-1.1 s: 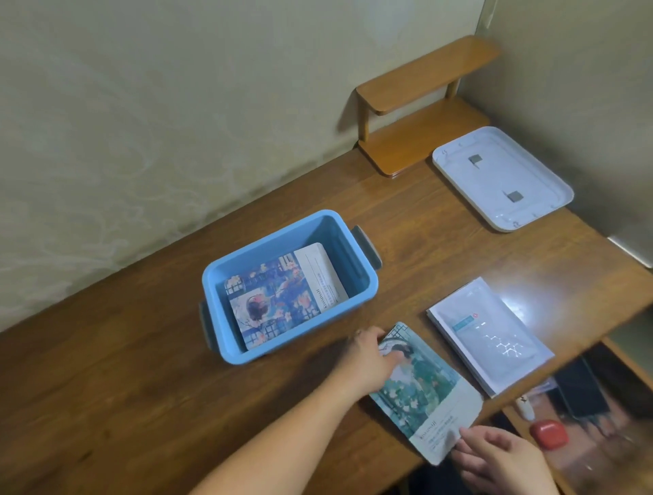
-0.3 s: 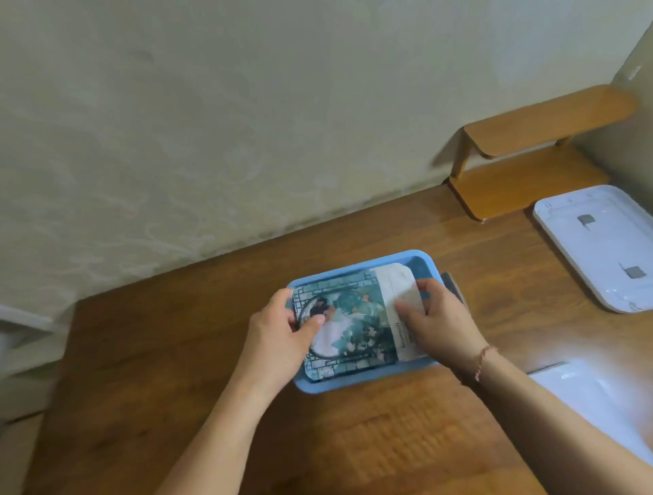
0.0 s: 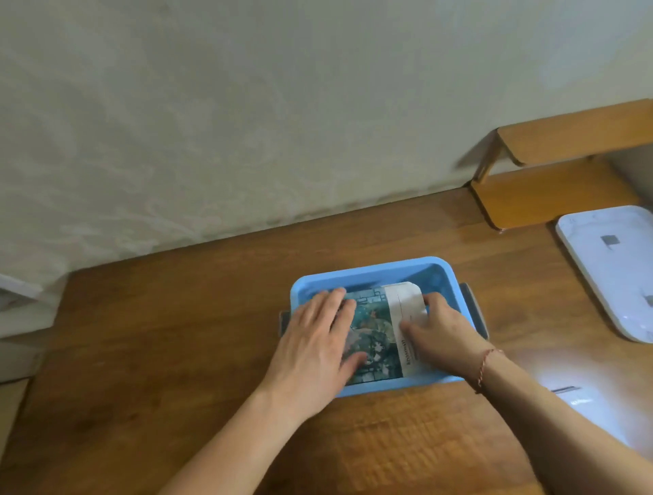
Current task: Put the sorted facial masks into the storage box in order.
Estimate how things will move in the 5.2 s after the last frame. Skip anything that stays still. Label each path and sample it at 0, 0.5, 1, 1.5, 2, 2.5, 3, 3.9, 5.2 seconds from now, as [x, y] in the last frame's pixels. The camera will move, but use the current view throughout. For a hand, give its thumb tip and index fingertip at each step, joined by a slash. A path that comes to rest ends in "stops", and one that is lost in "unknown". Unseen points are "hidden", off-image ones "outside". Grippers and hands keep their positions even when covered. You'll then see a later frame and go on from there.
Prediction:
white facial mask packets: [592, 424] [592, 424] [592, 424] [592, 424] [592, 424] [592, 424] [590, 464] outside [369, 340]
left hand: [369, 351]/[351, 296] [365, 354]/[346, 282] [362, 314]/[345, 285] [353, 329]/[338, 285] [345, 367]/[336, 292] [463, 440]/[476, 404] [584, 412]/[560, 377] [611, 466]/[567, 402] [370, 331]/[351, 296]
right hand: [405, 318]/[415, 308] [382, 351]/[378, 304] [369, 310]/[371, 290] [385, 311]/[377, 280] [384, 369]/[368, 303] [594, 358]/[590, 345] outside outside [379, 361]/[379, 299]

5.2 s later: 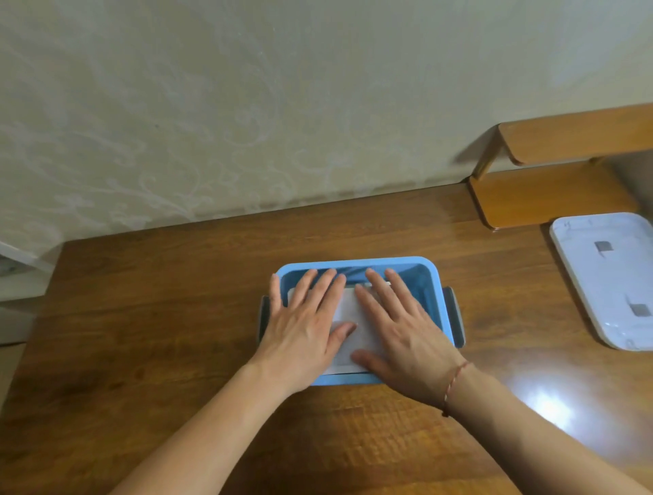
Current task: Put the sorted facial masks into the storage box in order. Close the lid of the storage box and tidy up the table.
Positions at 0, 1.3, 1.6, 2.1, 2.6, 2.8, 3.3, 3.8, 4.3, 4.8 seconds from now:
white facial mask packets: [347, 329] [354, 312] [354, 312] [354, 312] [354, 312] [354, 312] hidden hidden hidden hidden
white box lid with gray handle: [615, 279] [615, 279] [616, 286] [616, 304] [441, 222] [353, 290] [358, 321] stops
left hand: [348, 320]/[334, 285] [569, 307]/[558, 272] [615, 282]/[587, 253] [572, 218]/[570, 242] [336, 169]/[372, 218] [280, 248]/[302, 248] [286, 272]/[278, 254] [289, 276]/[276, 251] [289, 307]/[289, 310] [291, 312]/[283, 316]
right hand: [354, 350]/[361, 289] [595, 318]/[608, 306] outside outside [619, 253]/[610, 203] [492, 318]/[454, 293] [445, 366]/[434, 341] [436, 351]/[435, 356] [428, 311]/[433, 319] [434, 306]/[437, 314]

